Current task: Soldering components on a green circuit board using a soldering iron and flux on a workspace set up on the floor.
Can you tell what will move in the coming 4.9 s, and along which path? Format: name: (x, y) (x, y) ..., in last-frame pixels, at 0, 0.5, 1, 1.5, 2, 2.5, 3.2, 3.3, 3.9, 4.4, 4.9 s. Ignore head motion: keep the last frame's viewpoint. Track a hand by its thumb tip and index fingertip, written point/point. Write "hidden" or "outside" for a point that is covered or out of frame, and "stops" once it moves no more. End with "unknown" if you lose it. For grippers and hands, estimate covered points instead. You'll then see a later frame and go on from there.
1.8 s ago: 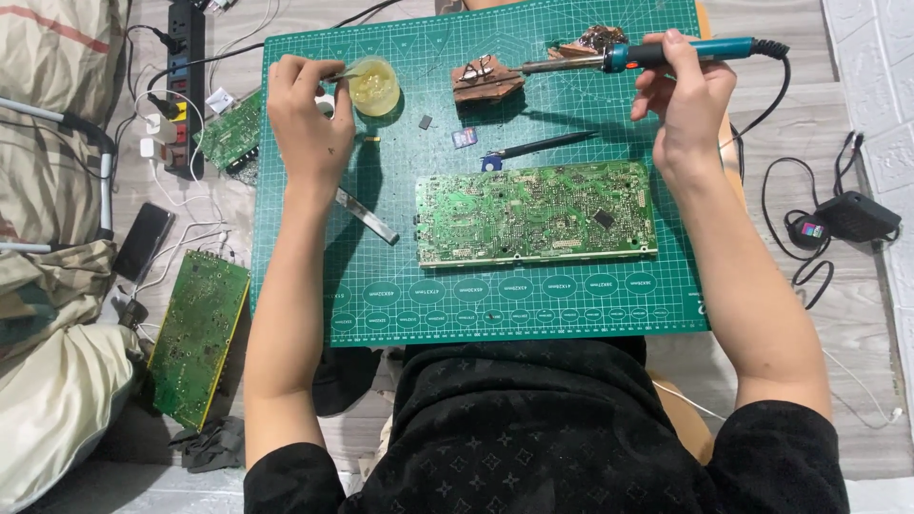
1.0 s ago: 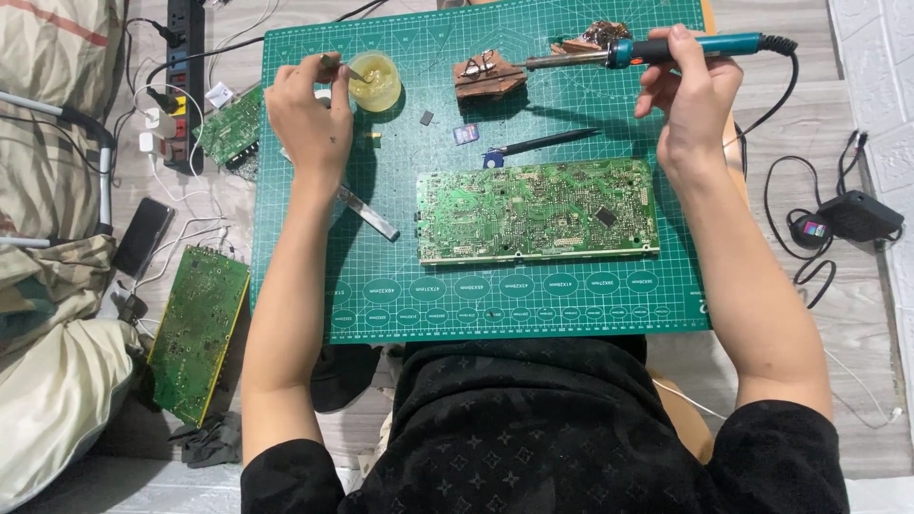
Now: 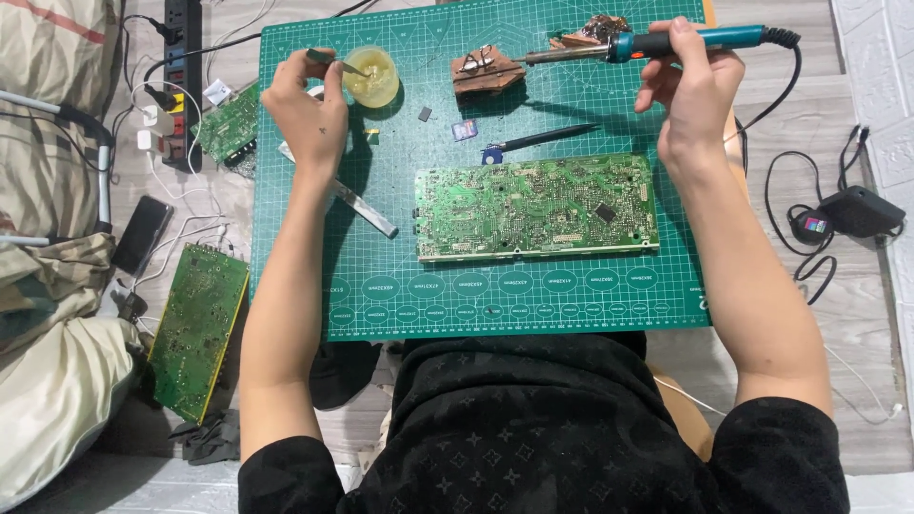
teal soldering iron: (644, 46) (644, 45) (645, 46) (643, 47) (615, 60) (601, 65) (589, 69) (588, 70) (598, 66) (609, 63) (591, 71)
thin metal tweezers: (338, 66) (335, 60) (372, 67) (433, 87) (439, 85) (440, 85) (445, 83) (444, 84) (444, 83) (443, 91) (443, 90)
left hand: (335, 67)/(334, 53) (330, 61)/(326, 48) (371, 70)/(368, 54) (429, 93)/(434, 79) (433, 92)/(440, 76) (435, 91)/(441, 76) (443, 95)/(447, 82) stops
right hand: (682, 25)/(654, 30) (682, 26)/(658, 28) (682, 26)/(657, 30) (680, 30)/(657, 30) (647, 43)/(627, 39) (628, 53)/(612, 44) (613, 59)/(599, 47) (612, 60)/(598, 48) (623, 57)/(609, 45) (639, 51)/(621, 40) (615, 61)/(599, 51)

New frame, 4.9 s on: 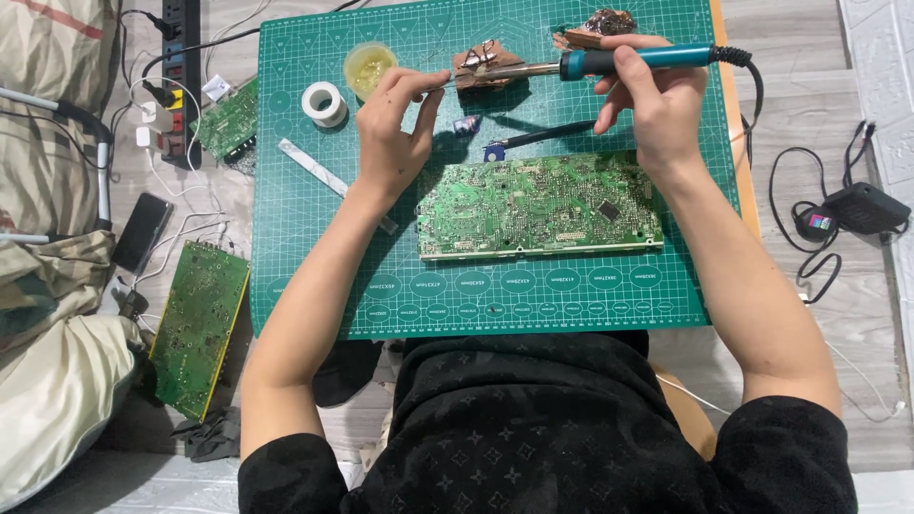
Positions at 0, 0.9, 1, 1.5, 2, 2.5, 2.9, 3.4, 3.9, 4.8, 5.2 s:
teal soldering iron: (594, 63) (601, 61) (603, 60) (612, 57) (604, 57) (611, 55) (608, 56) (605, 57) (625, 49) (607, 54) (611, 52)
right hand: (619, 52)/(602, 42) (626, 50)/(611, 38) (626, 48)/(613, 37) (640, 43)/(625, 32) (629, 46)/(615, 34) (640, 43)/(623, 33) (636, 44)/(620, 35) (632, 46)/(615, 34) (655, 34)/(638, 25) (633, 41)/(616, 32) (637, 37)/(624, 30)

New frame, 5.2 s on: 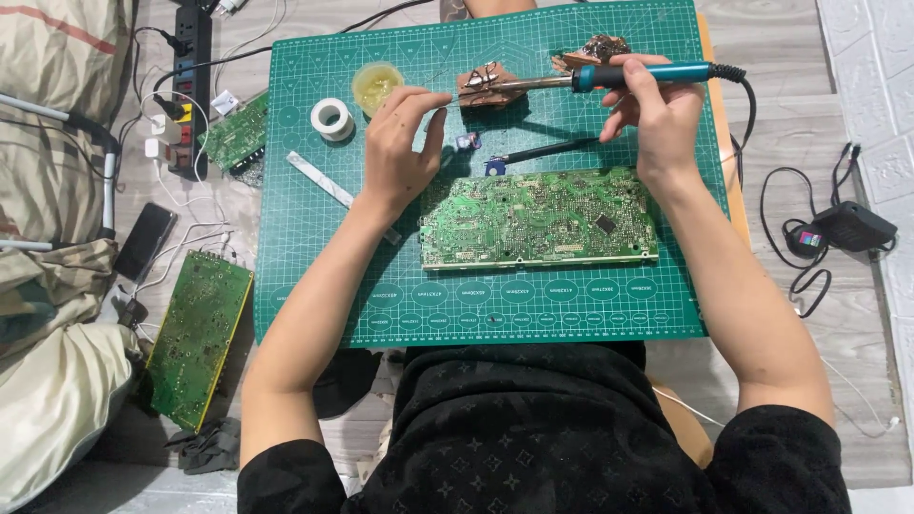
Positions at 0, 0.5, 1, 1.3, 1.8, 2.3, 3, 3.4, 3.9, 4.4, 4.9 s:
teal soldering iron: (603, 77) (607, 77) (604, 79) (607, 75) (593, 80) (636, 63) (609, 74) (606, 77) (610, 74) (619, 71) (618, 69)
right hand: (627, 64)/(614, 58) (633, 64)/(616, 61) (631, 64)/(612, 61) (636, 61)/(613, 62) (619, 68)/(603, 63) (671, 45)/(647, 44) (638, 59)/(618, 58) (636, 61)/(616, 59) (640, 59)/(618, 57) (650, 55)/(627, 54) (651, 52)/(628, 51)

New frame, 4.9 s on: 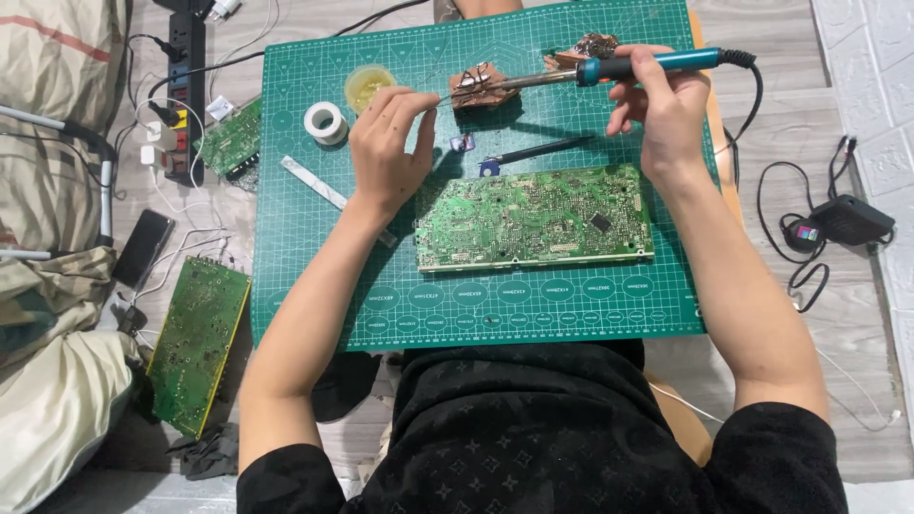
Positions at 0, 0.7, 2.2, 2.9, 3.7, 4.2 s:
right hand: (640, 51)/(617, 51) (632, 57)/(611, 56) (629, 57)/(606, 56) (623, 63)/(606, 60) (629, 60)/(607, 58) (621, 62)/(602, 59)

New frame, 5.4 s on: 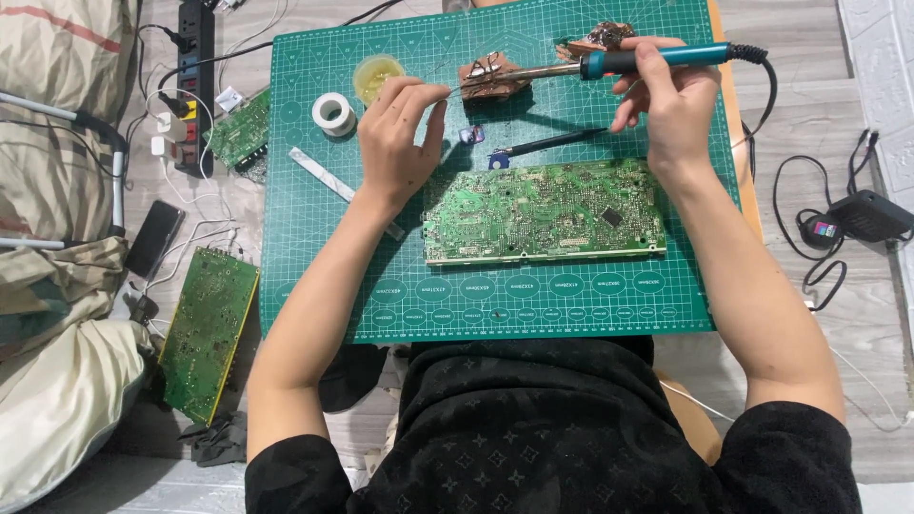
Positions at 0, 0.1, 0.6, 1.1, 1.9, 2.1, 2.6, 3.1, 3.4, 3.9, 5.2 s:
right hand: (643, 47)/(624, 43) (642, 47)/(623, 45) (653, 43)/(634, 40) (624, 56)/(607, 50) (631, 56)/(616, 48) (644, 47)/(624, 45) (628, 56)/(611, 51) (632, 52)/(614, 48) (626, 56)/(609, 49) (648, 48)/(631, 43) (642, 43)/(624, 43)

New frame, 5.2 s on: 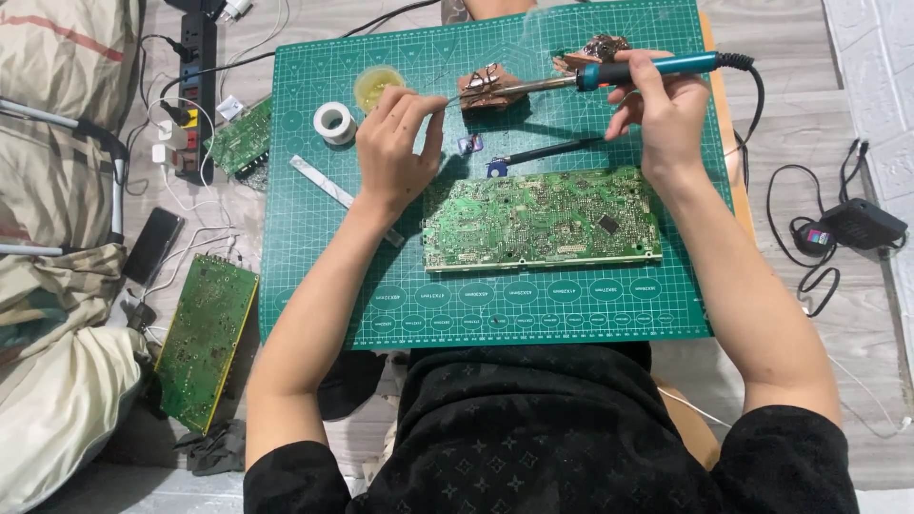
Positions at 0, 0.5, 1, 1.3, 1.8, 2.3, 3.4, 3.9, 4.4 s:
right hand: (636, 56)/(618, 55) (636, 57)/(615, 58) (640, 62)/(621, 59) (644, 71)/(628, 62) (644, 73)/(628, 64) (641, 66)/(621, 60) (638, 65)/(616, 63) (643, 65)/(619, 65) (650, 62)/(625, 64)

